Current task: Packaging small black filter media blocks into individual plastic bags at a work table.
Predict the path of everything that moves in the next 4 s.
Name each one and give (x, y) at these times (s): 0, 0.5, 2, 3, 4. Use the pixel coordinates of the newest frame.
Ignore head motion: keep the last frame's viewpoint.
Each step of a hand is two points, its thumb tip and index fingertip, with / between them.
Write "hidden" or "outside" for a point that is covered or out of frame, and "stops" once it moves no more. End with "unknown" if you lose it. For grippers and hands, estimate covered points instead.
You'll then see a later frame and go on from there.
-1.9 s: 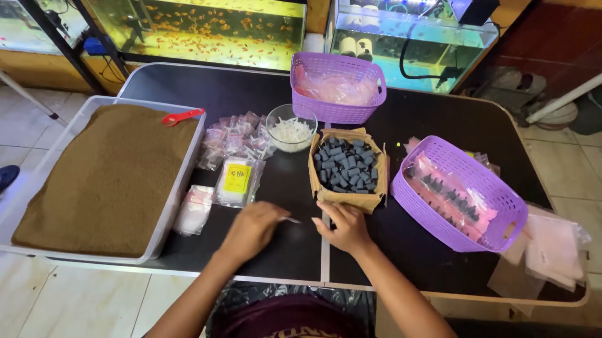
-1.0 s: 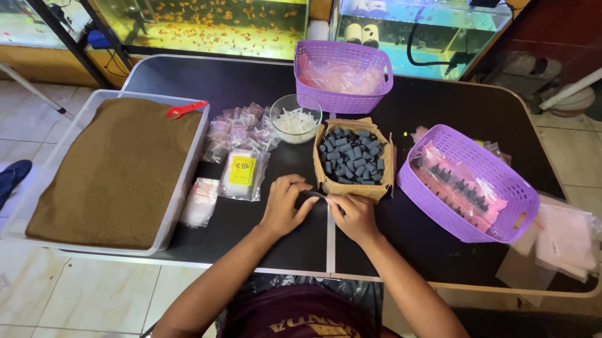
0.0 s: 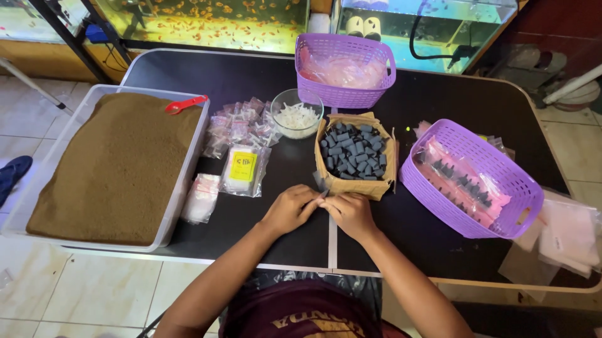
small clear zip bag: (321, 184) (310, 188) (308, 213) (308, 205) (311, 208)
left hand: (321, 200)/(322, 201) (320, 200)/(315, 201) (318, 235)/(322, 204) (319, 220)/(321, 198) (323, 223)/(327, 196)

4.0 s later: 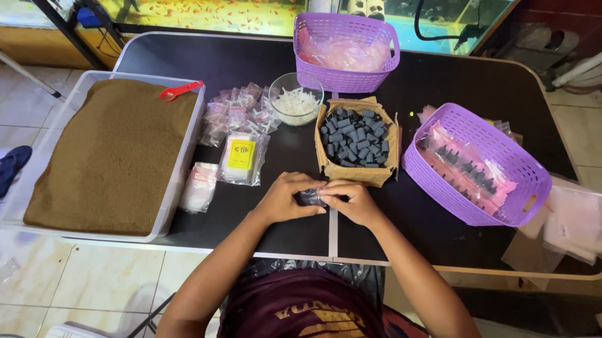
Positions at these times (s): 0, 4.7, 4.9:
left hand: (324, 212)/(328, 184) (294, 300)/(293, 292) (303, 276)/(298, 269)

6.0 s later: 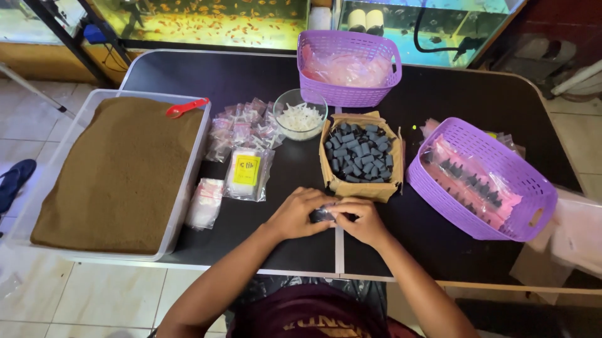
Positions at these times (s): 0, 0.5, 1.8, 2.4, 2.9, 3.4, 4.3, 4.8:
small clear zip bag: (323, 214) (321, 200) (318, 201) (313, 200) (315, 196) (323, 196) stops
small black filter block: hidden hidden (334, 199) (317, 197) (312, 199) (321, 200) stops
left hand: (335, 222)/(338, 199) (331, 215)/(331, 186) (327, 213)/(328, 186) (325, 208)/(328, 185) (326, 212)/(324, 182) (324, 202)/(323, 195) (324, 205)/(323, 192) (320, 200)/(320, 190)
right hand: (336, 210)/(327, 205) (346, 170)/(342, 168) (331, 199)/(334, 192) (323, 200)/(319, 200) (327, 199)/(322, 194) (326, 202)/(337, 183) (331, 193)/(332, 188) (326, 199)/(331, 185)

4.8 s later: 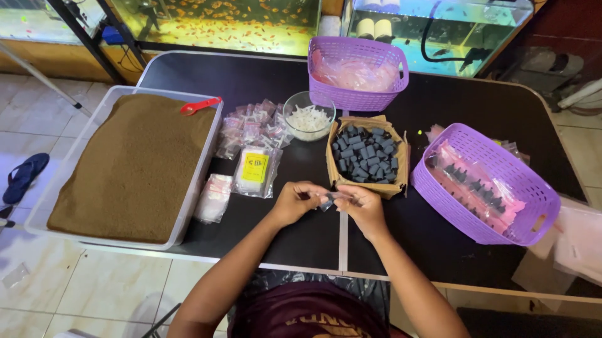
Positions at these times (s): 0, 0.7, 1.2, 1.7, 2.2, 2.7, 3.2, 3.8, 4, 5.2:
small clear zip bag: (328, 200) (332, 194) (327, 206) (327, 206) (325, 211) (326, 205) (331, 200) (448, 160) (449, 165) hidden
small black filter block: (326, 203) (330, 198) (327, 210) (326, 210) (325, 214) (327, 211) (332, 208) (449, 165) (451, 169) hidden
left hand: (327, 200)/(328, 190) (322, 195)/(327, 187) (333, 201)/(333, 192) (331, 198)/(332, 191) (329, 198)/(331, 194) (327, 192)/(332, 190) (323, 188)/(323, 187) (322, 185)/(323, 185) (322, 185)/(323, 186) (325, 189)/(324, 189)
right hand: (333, 199)/(338, 186) (343, 192)/(338, 190) (336, 196)/(332, 195) (337, 195)/(335, 192) (335, 198)/(331, 197) (337, 195)/(333, 194) (345, 192)/(343, 190) (468, 159)/(467, 153) (467, 162)/(466, 156) (360, 181)/(357, 186)

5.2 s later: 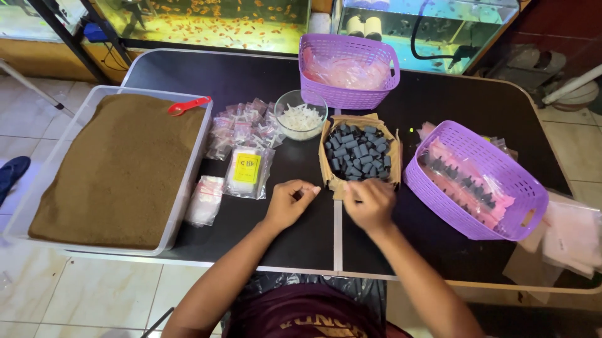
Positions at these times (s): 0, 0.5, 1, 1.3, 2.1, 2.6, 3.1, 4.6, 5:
small clear zip bag: hidden hidden hidden (208, 192) (324, 196) (322, 199) (324, 187) stops
left hand: (317, 190)/(316, 190) (309, 189)/(308, 189) (225, 203)/(219, 201) (215, 200)/(215, 203) (331, 189)/(330, 186) (326, 191)/(324, 189) (331, 203)/(320, 196) (324, 197)/(321, 198) (324, 196)/(317, 198)
right hand: (352, 181)/(349, 186) (322, 198)/(328, 201) (325, 197)/(330, 202) (327, 197)/(333, 203) (333, 193)/(330, 192) (332, 196)/(330, 194) (331, 195)/(331, 198) (333, 196)/(331, 196) (336, 196)/(336, 195)

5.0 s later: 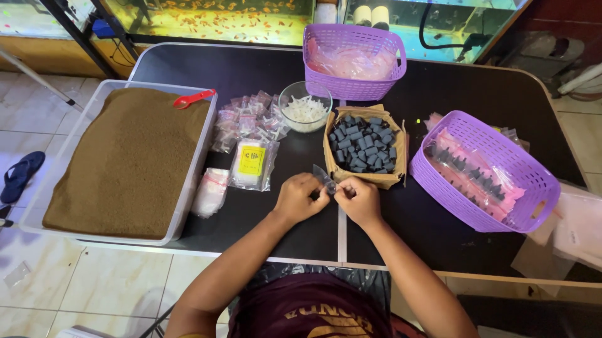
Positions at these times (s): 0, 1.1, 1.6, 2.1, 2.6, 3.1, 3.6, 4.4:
small clear zip bag: (324, 179) (332, 192) (326, 198) (327, 196) (329, 198) (324, 200) (323, 190) (323, 188)
left hand: (327, 188)/(321, 190) (331, 194)/(333, 188) (335, 205)/(334, 191) (339, 213)/(336, 181) (339, 209)/(335, 183) (338, 210)/(335, 188) (335, 203)/(328, 179) (333, 203)/(327, 179)
right hand: (340, 189)/(339, 188) (334, 191)/(341, 187) (331, 195)/(339, 188) (337, 192)/(342, 187) (333, 193)/(336, 190) (334, 196)/(321, 199) (351, 160)/(352, 156) (345, 159)/(349, 149)

